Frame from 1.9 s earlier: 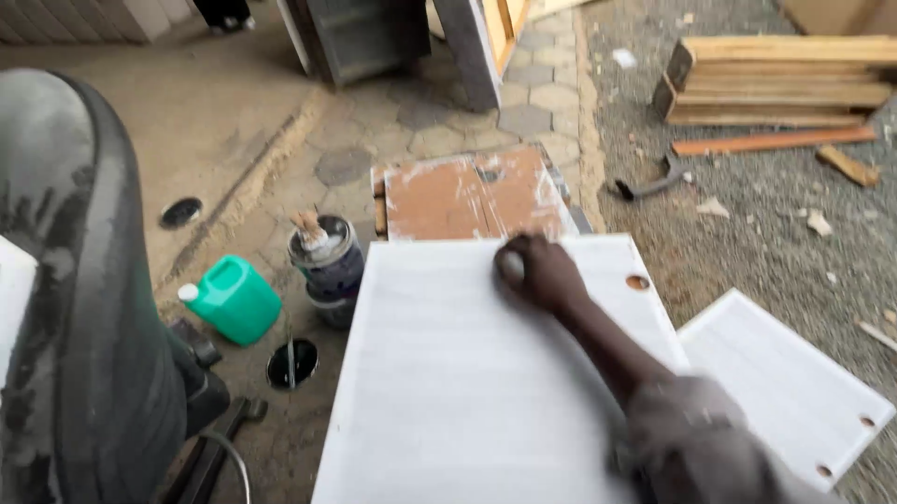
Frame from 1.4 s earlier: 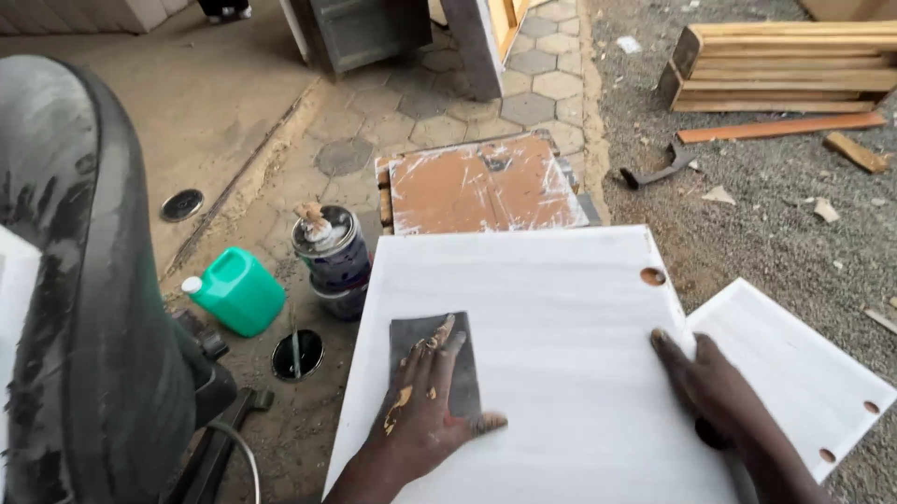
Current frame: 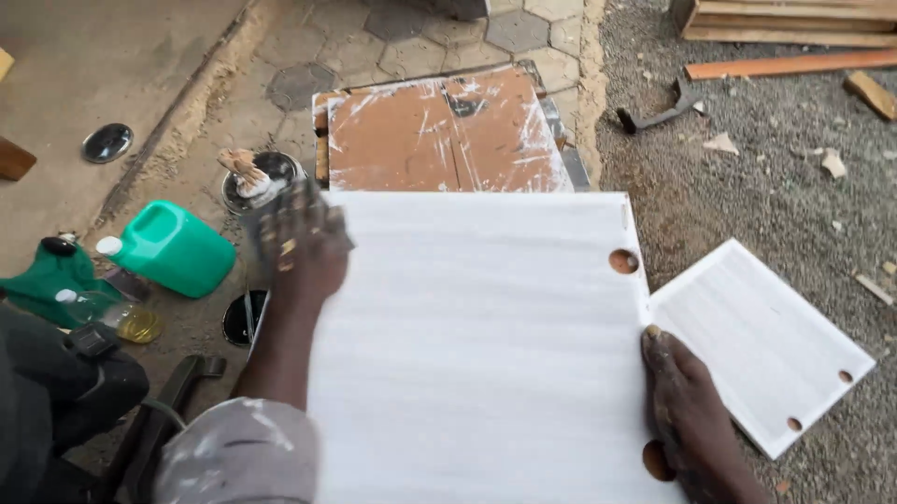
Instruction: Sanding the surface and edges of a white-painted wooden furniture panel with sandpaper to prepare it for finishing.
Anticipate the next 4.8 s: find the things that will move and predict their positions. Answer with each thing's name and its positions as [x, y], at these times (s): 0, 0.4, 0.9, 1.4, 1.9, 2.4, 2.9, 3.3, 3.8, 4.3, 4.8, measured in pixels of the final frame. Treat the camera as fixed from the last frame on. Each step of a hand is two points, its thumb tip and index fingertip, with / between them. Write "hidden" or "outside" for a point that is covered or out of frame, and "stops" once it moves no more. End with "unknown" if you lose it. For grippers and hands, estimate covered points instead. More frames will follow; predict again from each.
large white-painted panel with two hinge holes: [484, 350] [445, 354] [440, 338] [453, 372] [463, 377] [463, 379] [478, 382] [448, 366] [440, 374] [434, 368] [439, 386]
dark grey sandpaper sheet: [292, 227] [594, 250] [581, 259] [248, 324] [238, 338] [192, 431] outside [634, 442] [575, 333] [563, 330] [646, 437]
left hand: [355, 214]/[331, 181] [650, 263]/[639, 213] [637, 271]/[634, 227] [323, 310]/[293, 274] [300, 317]/[272, 282] [281, 415]/[272, 385] [326, 477]/[291, 429] [721, 483]/[708, 407] [641, 347]/[633, 295] [631, 346]/[605, 287] [616, 371]/[646, 336]
right hand: [649, 316]/[618, 340] [654, 337]/[628, 367] [658, 345]/[622, 361] [649, 344]/[631, 339] [648, 381]/[638, 349] [653, 380]/[644, 353] [658, 376]/[648, 349] [741, 394]/[656, 366] [773, 417]/[628, 353] [716, 407]/[654, 351] [692, 377]/[676, 359]

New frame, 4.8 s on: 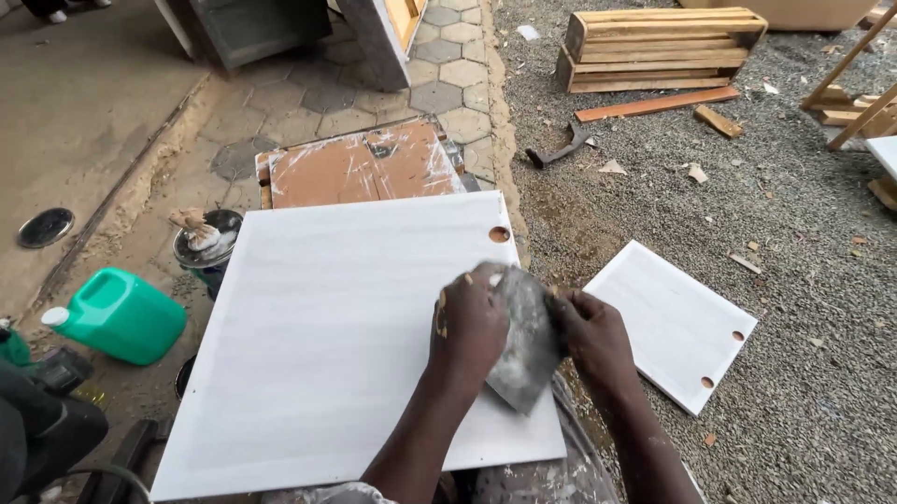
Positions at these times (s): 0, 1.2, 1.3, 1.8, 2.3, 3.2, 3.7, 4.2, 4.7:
large white-painted panel with two hinge holes: [367, 325] [375, 310] [369, 310] [356, 323] [369, 305] [368, 296] stops
dark grey sandpaper sheet: [523, 340] [514, 271] [508, 281] [507, 292] [486, 254] [488, 228] [478, 205] [478, 217] [478, 218]
left hand: [489, 292]/[507, 267] [549, 291]/[522, 237] [551, 300]/[523, 242] [561, 306]/[518, 249] [531, 260]/[486, 219] [525, 224]/[508, 187] [513, 214]/[508, 205] [517, 216]/[509, 190] [514, 220]/[515, 199]
right hand: [545, 292]/[542, 289] [589, 326]/[556, 324] [592, 325]/[557, 319] [574, 324]/[557, 324] [514, 326]/[525, 319] [502, 269]/[516, 279] stops

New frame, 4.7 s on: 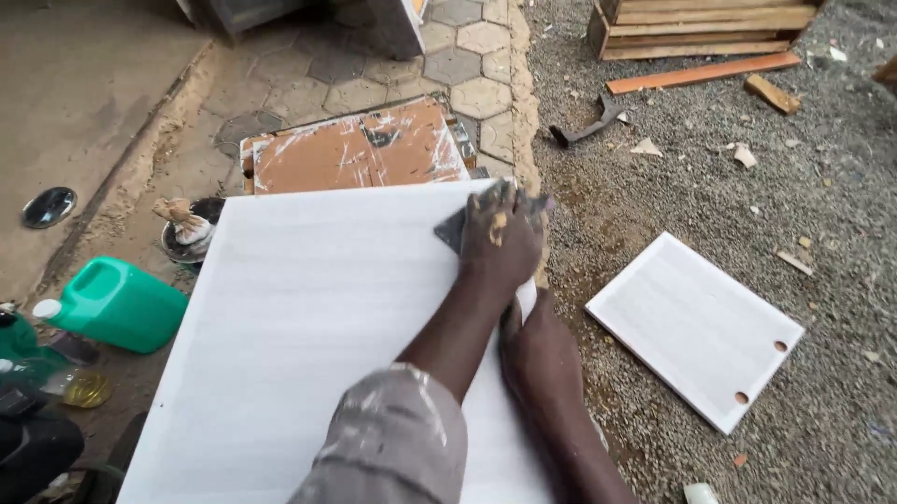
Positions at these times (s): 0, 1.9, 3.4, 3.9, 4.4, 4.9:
large white-painted panel with two hinge holes: [350, 329] [362, 322] [395, 337] [411, 322] [412, 318] [414, 315]
dark grey sandpaper sheet: [491, 224] [420, 215] [275, 263] [270, 267] [273, 250] [275, 244]
left hand: [534, 229]/[537, 202] [453, 210]/[443, 182] [255, 250]/[222, 223] [271, 242]/[241, 218] [255, 219]/[219, 209] [270, 216]/[245, 211]
right hand: [515, 297]/[531, 306] [513, 291]/[534, 302] [329, 262]/[354, 230] [320, 248]/[347, 222] [317, 243]/[344, 208] [310, 243]/[342, 206]

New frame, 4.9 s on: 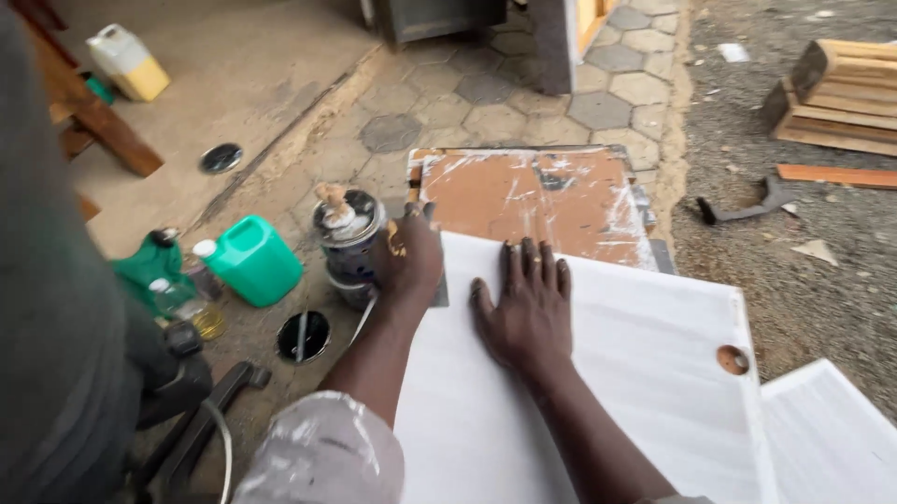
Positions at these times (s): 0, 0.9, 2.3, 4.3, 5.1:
large white-painted panel with two hinge holes: [561, 395] [560, 398] [548, 421] [568, 430] [554, 419]
dark grey sandpaper sheet: [422, 263] [410, 266] [437, 318] outside [314, 470]
left hand: [426, 236]/[405, 224] [423, 233]/[407, 229] [433, 332]/[435, 315] outside [389, 486]/[374, 414]
right hand: [475, 283]/[509, 251] [477, 285]/[509, 253] [554, 321]/[588, 282] [488, 381]/[544, 323] [551, 356]/[612, 302]

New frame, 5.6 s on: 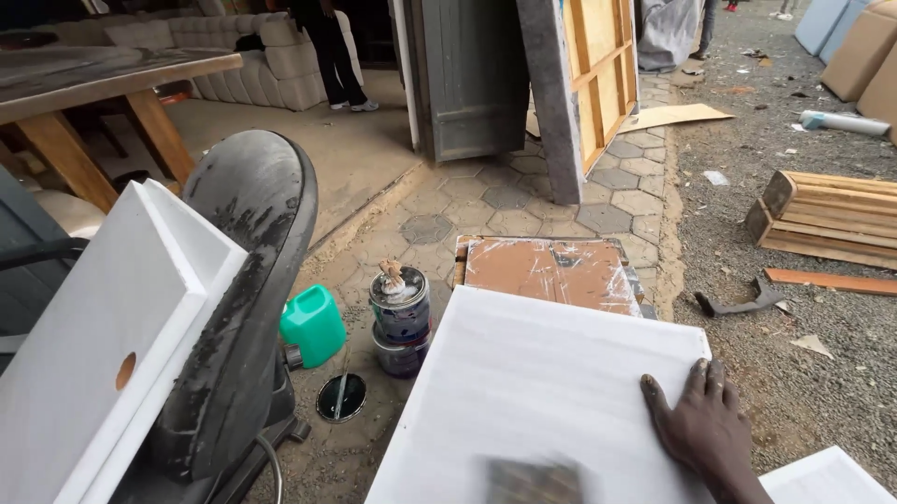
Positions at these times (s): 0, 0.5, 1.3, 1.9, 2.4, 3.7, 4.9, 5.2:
dark grey sandpaper sheet: hidden hidden [405, 395] [447, 385] [664, 392] [683, 443] [694, 451] [692, 437]
right hand: [644, 374]/[702, 359] [710, 412]/[722, 461] [736, 431]/[725, 465] [734, 432]/[723, 455] [787, 479]/[730, 459] [752, 477]/[719, 477] [744, 430]/[706, 452] [727, 416]/[701, 445]

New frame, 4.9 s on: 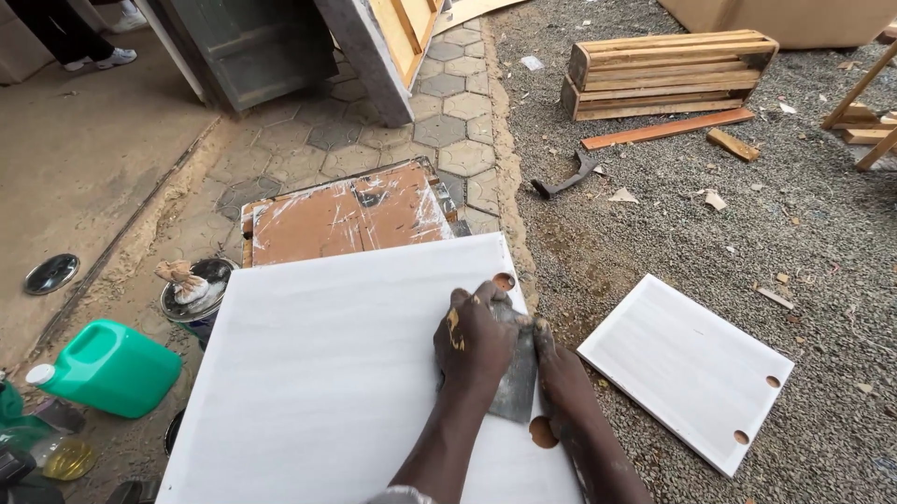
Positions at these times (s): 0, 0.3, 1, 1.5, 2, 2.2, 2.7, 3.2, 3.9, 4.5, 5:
large white-painted panel with two hinge holes: [364, 381] [363, 382] [361, 384] [358, 385] [349, 388] [350, 387] [350, 394] [349, 395] [355, 377] [361, 367] [354, 370]
dark grey sandpaper sheet: [505, 361] [504, 347] [500, 362] [495, 342] [495, 326] [494, 357] [485, 329] [487, 337] [469, 260] stops
left hand: [501, 327]/[502, 302] [502, 309]/[498, 286] [547, 426]/[529, 321] [537, 370]/[524, 312] [532, 336]/[529, 292] [531, 367]/[530, 315] [539, 334]/[519, 292] [527, 345]/[515, 301] [520, 270]/[504, 235] [517, 270]/[507, 245] [521, 269]/[523, 254]
right hand: [541, 324]/[519, 354] [528, 314]/[516, 348] [570, 334]/[508, 340] [577, 336]/[525, 331] [572, 324]/[515, 372] [572, 331]/[505, 352] [569, 331]/[520, 340] [562, 339]/[500, 361] [500, 283]/[495, 259] [502, 293]/[494, 273] [503, 299]/[493, 279]

